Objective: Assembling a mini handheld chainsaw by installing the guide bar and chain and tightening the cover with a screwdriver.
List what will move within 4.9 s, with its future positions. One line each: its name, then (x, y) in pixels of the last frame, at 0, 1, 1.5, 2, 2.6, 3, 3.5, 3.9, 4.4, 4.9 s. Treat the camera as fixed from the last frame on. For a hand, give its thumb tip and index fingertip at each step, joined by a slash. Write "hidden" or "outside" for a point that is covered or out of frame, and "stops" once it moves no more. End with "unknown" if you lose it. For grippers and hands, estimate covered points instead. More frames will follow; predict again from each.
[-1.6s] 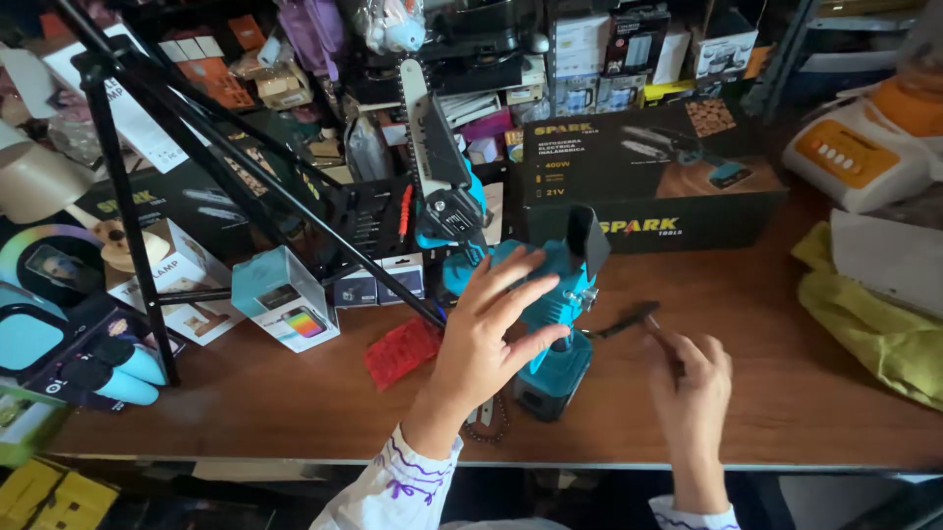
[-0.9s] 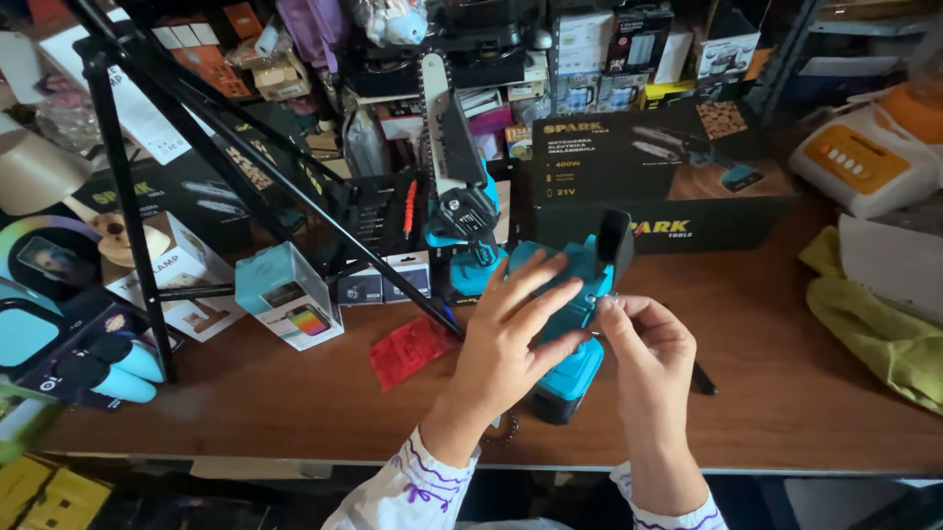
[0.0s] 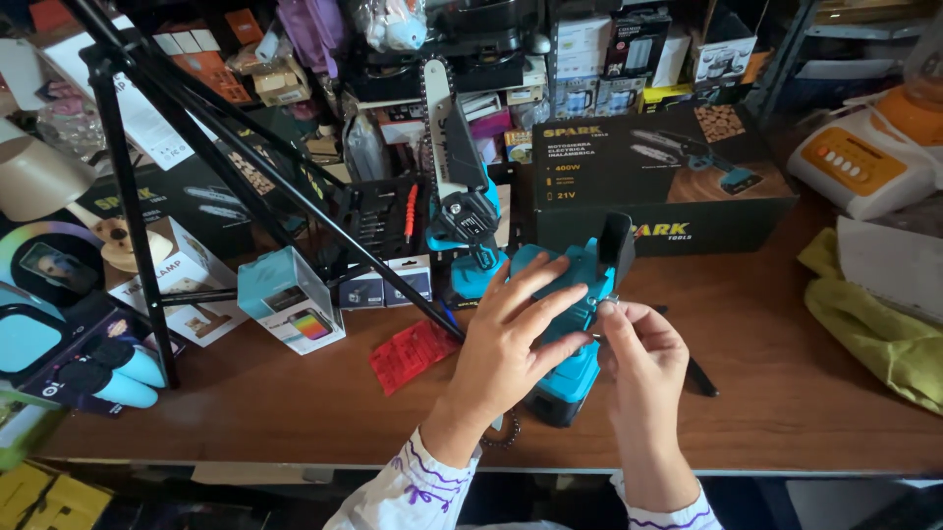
teal mini chainsaw body without guide bar: (579, 315) (590, 308) (599, 309) (614, 318) (599, 320) (584, 313) stops
black-handled screwdriver: (694, 371) (694, 371) (711, 356) (783, 379) (803, 428) (774, 386) (657, 308) (639, 295) (627, 290) (587, 285)
left hand: (587, 336)/(583, 290) (594, 320)/(583, 280) (585, 309)/(584, 267) (595, 313)/(594, 271) (565, 319)/(587, 248) (590, 333)/(570, 247) (605, 331)/(578, 250) stops
right hand: (611, 306)/(609, 319) (663, 353)/(687, 319) (715, 389)/(719, 363) (757, 412)/(772, 392) (803, 438)/(843, 425) (852, 409)/(875, 385) (774, 329)/(803, 311) (752, 310)/(777, 290) (743, 307)/(764, 287) (704, 304)/(721, 269)

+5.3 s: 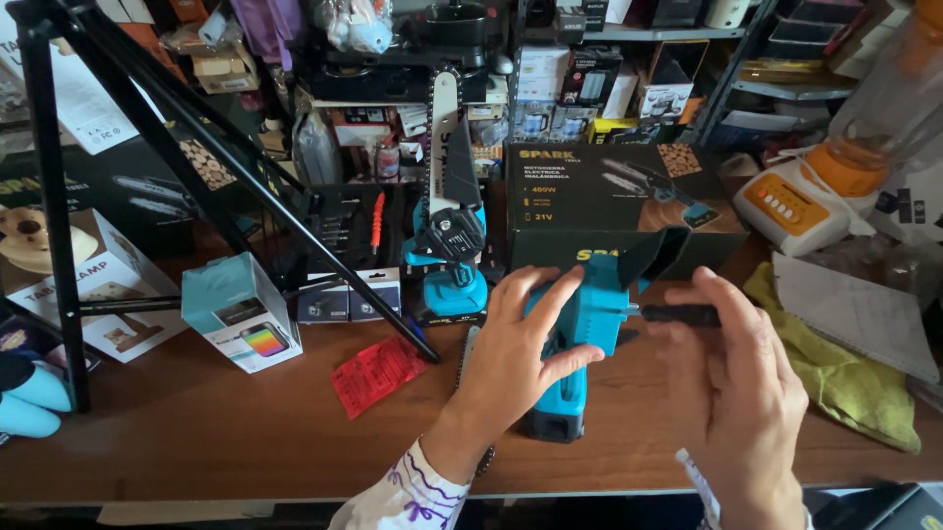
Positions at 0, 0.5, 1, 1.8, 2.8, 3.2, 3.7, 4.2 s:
teal mini chainsaw body without guide bar: (585, 328) (591, 333) (613, 341) (609, 341) (652, 370) stops
black-handled screwdriver: (670, 314) (663, 302) (659, 298) (642, 282) (651, 289) (649, 290) (657, 283) (653, 283)
left hand: (601, 353)/(580, 277) (601, 352)/(580, 275) (602, 357)/(583, 277) (609, 357)/(585, 275) (638, 303)/(663, 250) (653, 314)/(652, 268) (666, 306)/(673, 252) (673, 306)/(646, 273)
right hand: (687, 327)/(706, 278) (679, 322)/(680, 252) (659, 315)/(640, 236) (633, 309)/(665, 250) (655, 317)/(674, 265) (644, 329)/(682, 276) (652, 326)/(676, 269) (646, 327)/(682, 266)

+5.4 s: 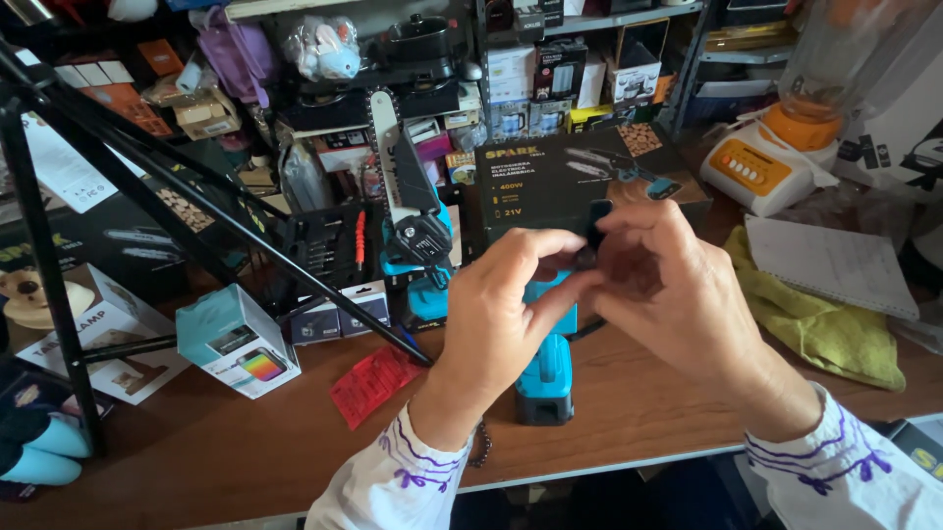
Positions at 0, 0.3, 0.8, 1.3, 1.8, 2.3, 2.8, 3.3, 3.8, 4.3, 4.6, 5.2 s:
left hand: (597, 279)/(578, 247) (586, 281)/(590, 231) (600, 282)/(593, 224) (604, 275)/(592, 239) stops

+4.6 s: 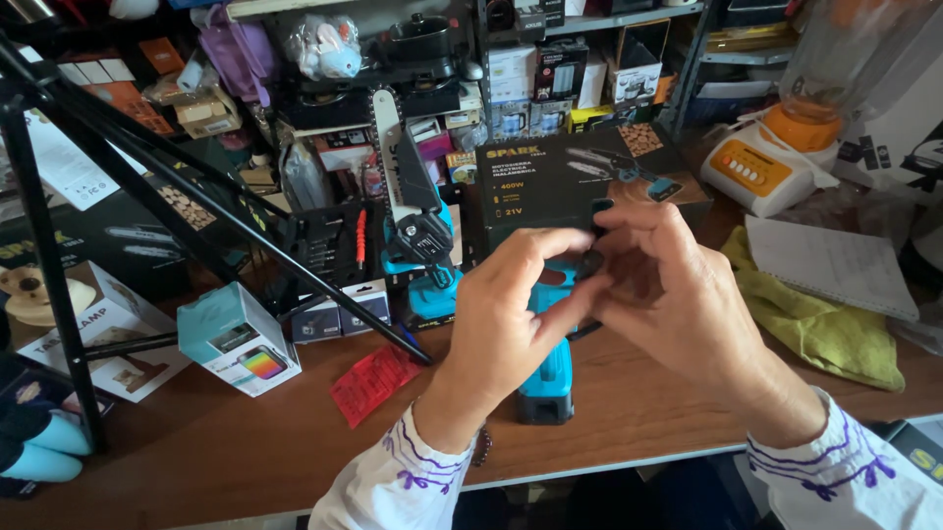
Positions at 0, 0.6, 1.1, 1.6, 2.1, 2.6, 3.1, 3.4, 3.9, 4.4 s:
teal mini chainsaw body without guide bar: (557, 343) (557, 343) (557, 343) (585, 302) (596, 302) (607, 308) (629, 306) (618, 304) (595, 305) (565, 308)
black-handled screwdriver: (589, 264) (589, 262) (568, 257) (510, 277) (542, 306) (551, 305) (550, 312) (540, 316) hidden hidden
left hand: (601, 280)/(589, 241) (599, 281)/(593, 238) (583, 273)/(563, 241) (480, 272)/(463, 247) (594, 310)/(559, 260) (586, 295)/(577, 262) (585, 298)/(578, 266) (581, 301)/(576, 270) (580, 314)/(570, 274) (566, 318)/(556, 279)
right hand: (600, 299)/(607, 221) (596, 298)/(606, 223) (642, 280)/(669, 219) (587, 321)/(608, 262) (564, 331)/(575, 264) (561, 328)/(599, 265) (600, 312)/(609, 299) (593, 306)/(601, 302) (578, 304)/(586, 308) (572, 308)/(576, 316)

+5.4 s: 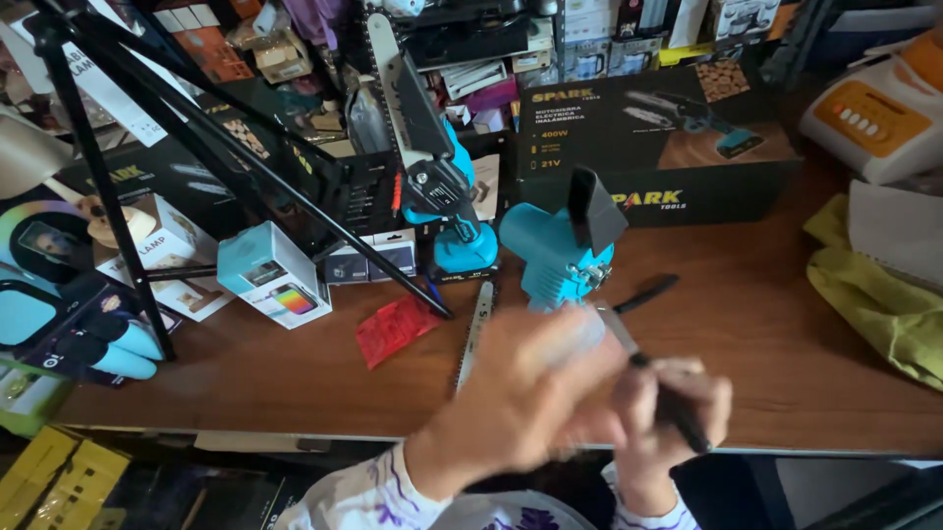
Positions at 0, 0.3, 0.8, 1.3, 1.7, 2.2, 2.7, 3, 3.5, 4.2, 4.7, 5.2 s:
black-handled screwdriver: (659, 383) (643, 346) (638, 340) (638, 332) (644, 325) (630, 318) (629, 319) (629, 323) (656, 345) (658, 312) stops
left hand: (615, 438)/(625, 350) (571, 294)/(563, 258) (570, 286)/(567, 258) (567, 289)/(567, 262) (568, 286)/(575, 263) (573, 291)/(575, 265) (572, 287)/(581, 268) (566, 286)/(577, 270) (562, 288)/(573, 273) (558, 290)/(566, 270) stops
right hand: (646, 373)/(668, 385) (639, 342)/(647, 350) (638, 338)/(646, 344) (642, 332)/(643, 336) (650, 323)/(648, 319) (645, 327)/(637, 319) (644, 328)/(636, 319) (645, 326)/(641, 329) (670, 337)/(683, 357) (578, 293)/(633, 313) (579, 292)/(641, 309) (583, 289)/(642, 312)

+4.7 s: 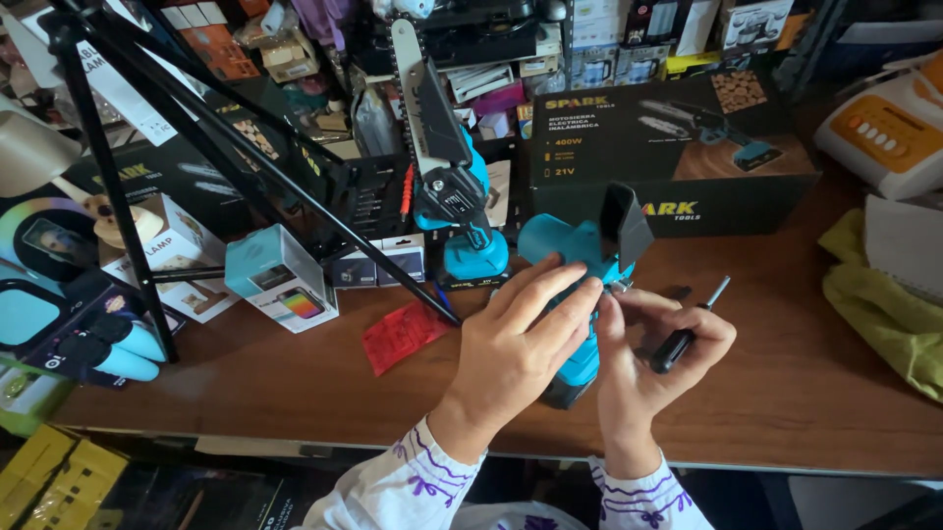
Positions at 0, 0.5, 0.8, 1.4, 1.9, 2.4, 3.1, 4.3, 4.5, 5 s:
teal mini chainsaw body without guide bar: (592, 291) (590, 291) (588, 291) (598, 295) (599, 295) (567, 290) (540, 291) (540, 291) (540, 291) (575, 297)
black-handled screwdriver: (688, 327) (688, 327) (687, 326) (692, 341) (691, 336) (685, 321) (675, 401) (605, 387) (742, 370) (756, 334)
left hand: (585, 304)/(596, 283) (590, 304)/(589, 281) (591, 303)/(588, 282) (592, 302)/(593, 279) (592, 302)/(592, 280) (583, 304)/(582, 282) (592, 422)/(591, 352) (590, 436)/(583, 368) (569, 314)/(578, 253) (599, 307)/(611, 236)
right hand: (608, 303)/(673, 323) (610, 300)/(672, 325) (613, 299)/(674, 322) (630, 318)/(676, 343) (622, 311)/(677, 334) (610, 298)/(668, 315) (575, 415)/(641, 394) (619, 403)/(630, 378) (739, 381)/(856, 356) (768, 350)/(910, 329)

